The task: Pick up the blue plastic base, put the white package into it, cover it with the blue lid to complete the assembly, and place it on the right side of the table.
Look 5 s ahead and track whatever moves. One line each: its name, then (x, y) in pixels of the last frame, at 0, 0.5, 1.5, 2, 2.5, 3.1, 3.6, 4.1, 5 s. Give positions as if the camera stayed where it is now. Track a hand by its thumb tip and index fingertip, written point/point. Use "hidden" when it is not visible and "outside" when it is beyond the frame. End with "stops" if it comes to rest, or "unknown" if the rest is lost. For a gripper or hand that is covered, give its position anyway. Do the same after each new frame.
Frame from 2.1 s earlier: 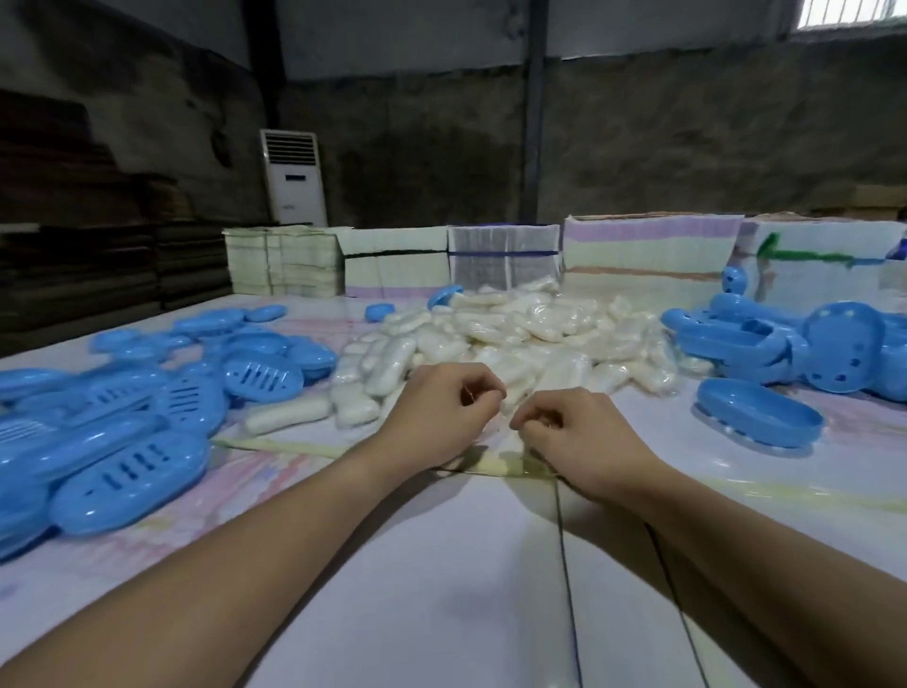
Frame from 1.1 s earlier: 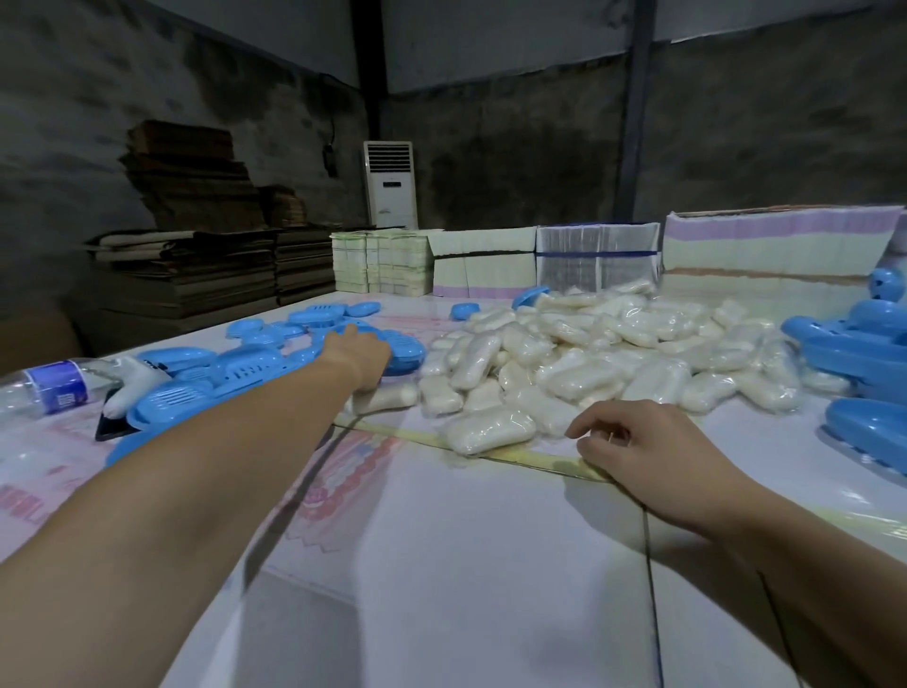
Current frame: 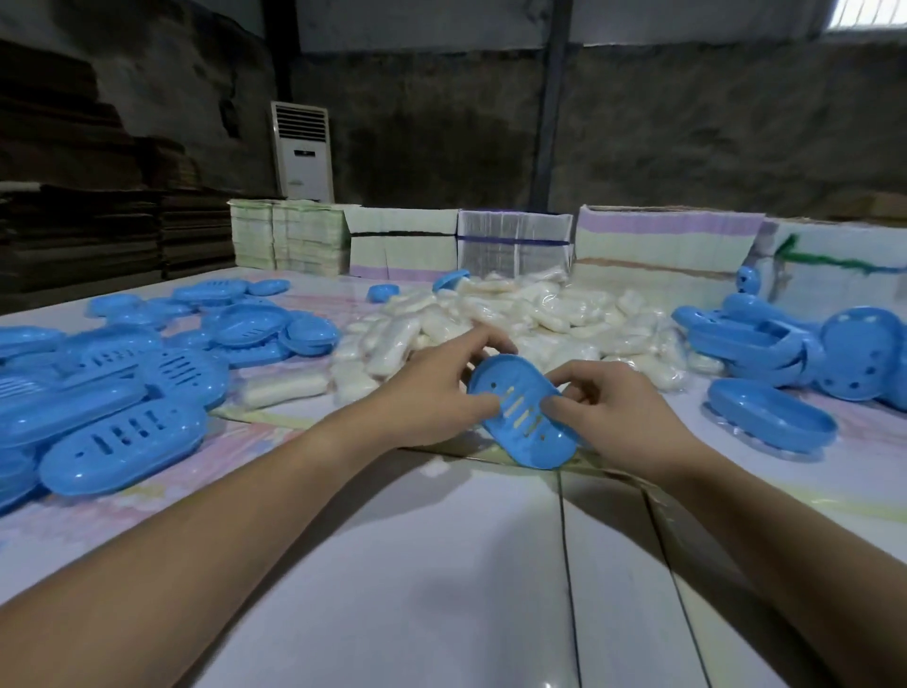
blue slotted plastic base: (522, 411) (546, 449) (560, 459) (541, 467) (547, 466) (555, 460) (556, 457) (556, 455) (549, 460)
white wrapped soap package: (406, 421) (403, 423) (570, 398) (551, 441) (544, 442) (553, 437) (559, 436) (560, 436) (534, 436)
blue perforated plastic lid: (769, 416) (769, 416) (769, 416) (769, 416) (769, 416) (769, 416) (769, 416) (684, 401) (614, 446)
left hand: (494, 405)/(515, 361) (447, 413)/(442, 370) (587, 432)/(574, 377) (529, 484)/(538, 399) (543, 483)/(542, 410) (557, 476)/(549, 402) (555, 474)/(547, 407) (558, 471)/(551, 411) (557, 470)/(553, 391)
right hand: (545, 402)/(535, 398) (562, 420)/(548, 416) (600, 391)/(576, 387) (581, 417)/(571, 406) (572, 436)/(565, 417) (585, 439)/(576, 412) (608, 383)/(608, 376) (686, 407)/(644, 376) (559, 400)/(554, 392)

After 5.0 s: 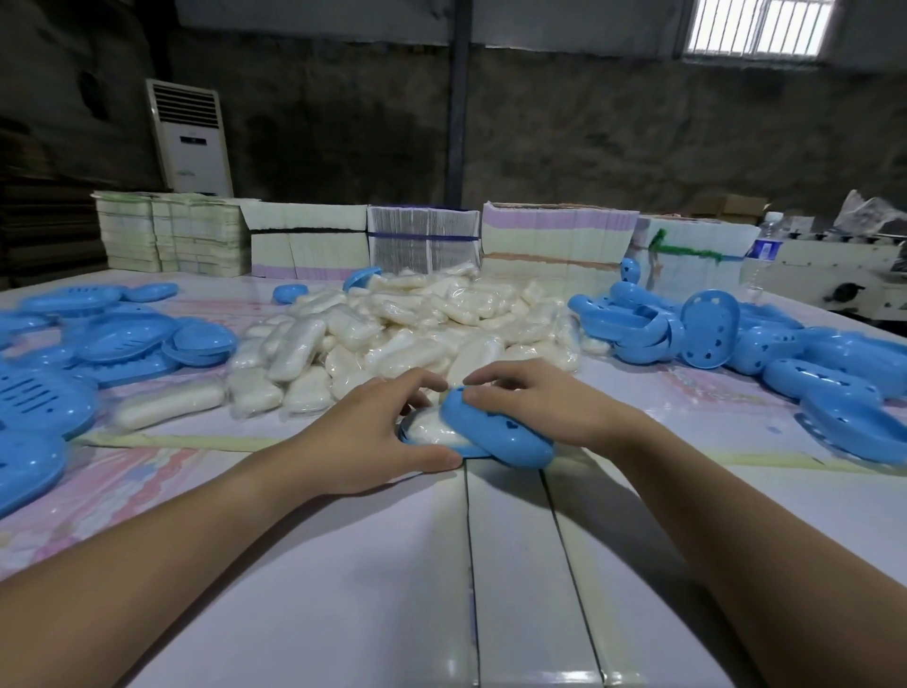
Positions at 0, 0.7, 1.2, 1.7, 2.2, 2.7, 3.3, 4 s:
blue slotted plastic base: (453, 448) (459, 451) (435, 421) (428, 381) (437, 397) (442, 405) (451, 410) (442, 406)
white wrapped soap package: (434, 427) (435, 430) (435, 407) (437, 373) hidden hidden hidden hidden
blue perforated plastic lid: (496, 428) (473, 409) (472, 406) (466, 378) (459, 393) (455, 398) (457, 404) (446, 400)
left hand: (461, 457)/(455, 382) (458, 463)/(451, 370) (461, 438)/(440, 373) (462, 401)/(457, 377) (455, 423)/(462, 380) (458, 411)/(461, 375) (462, 420)/(462, 377) (450, 397)/(458, 366)
right hand: (461, 390)/(458, 383) (463, 435)/(438, 354) (461, 455)/(436, 356) (440, 426)/(439, 322) (435, 444)/(435, 324) (452, 433)/(429, 333) (467, 422)/(426, 333) (452, 409)/(435, 328)

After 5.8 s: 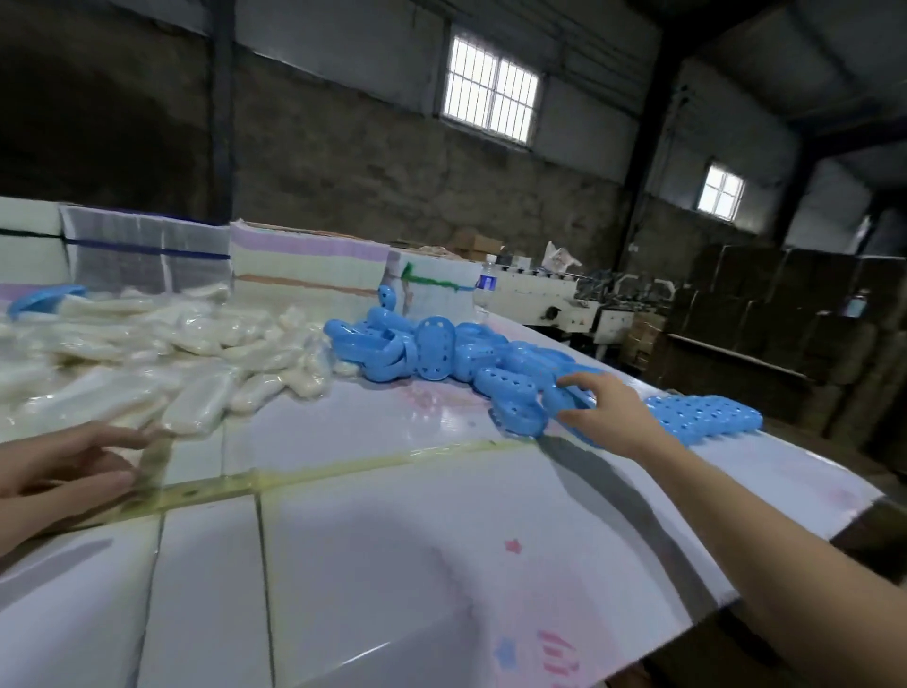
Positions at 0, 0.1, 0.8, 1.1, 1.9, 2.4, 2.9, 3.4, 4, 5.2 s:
blue slotted plastic base: outside outside outside outside outside outside outside outside outside (96, 522)

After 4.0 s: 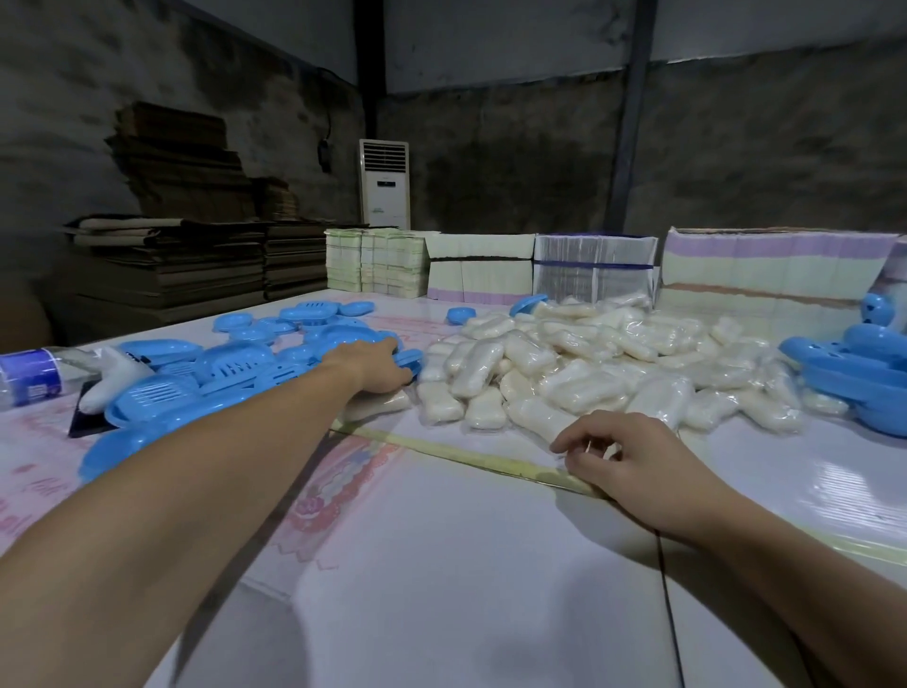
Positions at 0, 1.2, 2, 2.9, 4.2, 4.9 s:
blue slotted plastic base: (400, 362) (603, 496) (600, 502) (589, 498) (601, 487) (622, 494)
white wrapped soap package: (658, 401) (658, 401) (642, 414) (648, 423) (601, 464) (623, 470)
left hand: (410, 371)/(392, 348) (532, 428)/(566, 438) (512, 479)/(573, 513) (517, 471)/(564, 502) (574, 491)/(583, 450) (581, 490)/(596, 455)
right hand: (571, 455)/(549, 455) (655, 415)/(631, 403) (625, 422)/(629, 390) (655, 404)/(662, 376) (672, 456)/(639, 438) (683, 440)/(661, 424)

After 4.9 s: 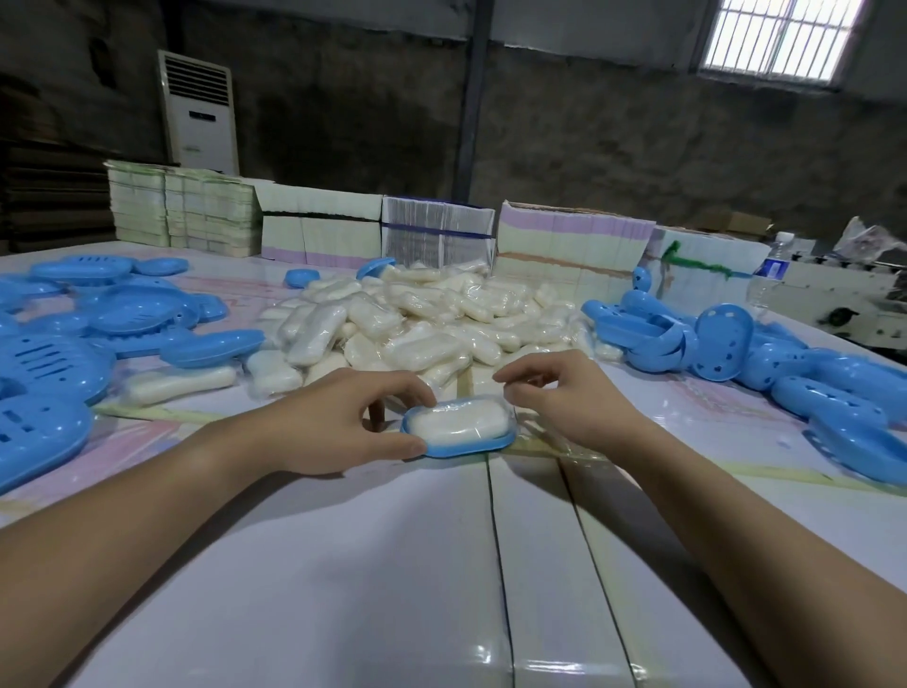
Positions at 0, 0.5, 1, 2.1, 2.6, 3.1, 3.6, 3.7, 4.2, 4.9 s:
white wrapped soap package: (459, 421) (470, 423) (470, 424) (468, 424) (460, 435) (460, 435) (460, 435) (460, 435) (442, 438) (445, 444)
blue perforated plastic lid: (632, 331) (636, 333) (646, 337) (482, 362) (497, 387) (485, 397) (478, 410) (480, 412) (475, 411) (472, 411)
left hand: (422, 445)/(436, 410) (421, 440)/(446, 419) (407, 436)/(442, 421) (372, 418)/(440, 407) (366, 409)/(439, 411) (361, 394)/(416, 402) (365, 403)/(422, 413) (364, 402)/(421, 412) (362, 408)/(416, 427) (451, 471)/(441, 379)
right hand: (509, 389)/(491, 376) (641, 365)/(649, 324) (649, 345)/(658, 359) (521, 332)/(512, 375) (520, 346)/(552, 383) (507, 343)/(519, 401) (478, 413)/(472, 390) (479, 431)/(467, 388) (462, 442)/(450, 380) (467, 424)/(449, 371)

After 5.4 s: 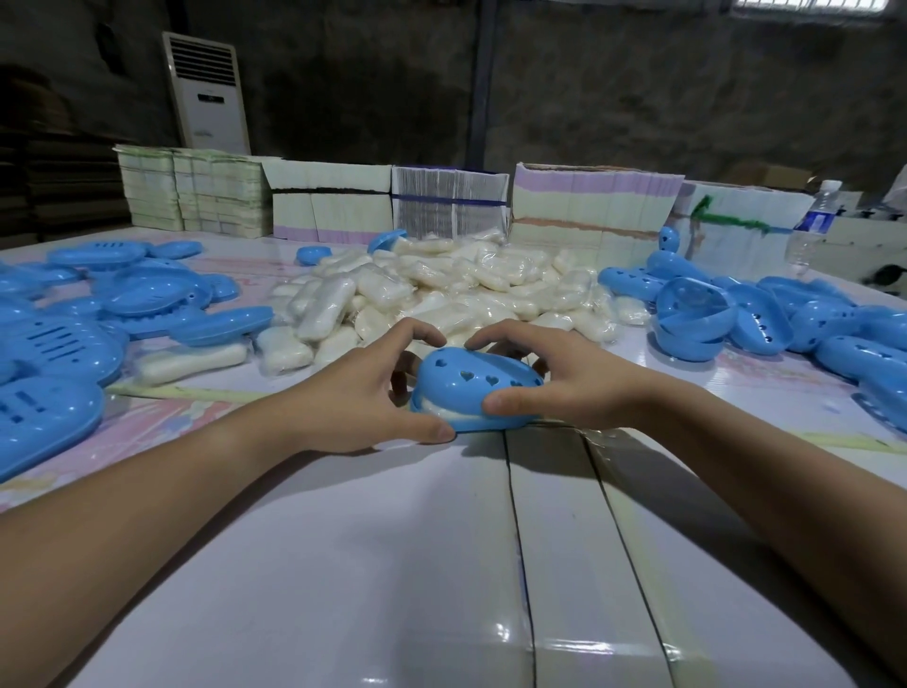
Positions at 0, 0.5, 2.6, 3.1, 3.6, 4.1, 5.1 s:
blue slotted plastic base: (468, 424) (474, 425) hidden hidden hidden outside hidden
blue perforated plastic lid: (476, 386) (476, 392) hidden hidden outside outside hidden
blue slotted plastic base: (221, 326) (221, 326) hidden hidden hidden hidden (247, 316)

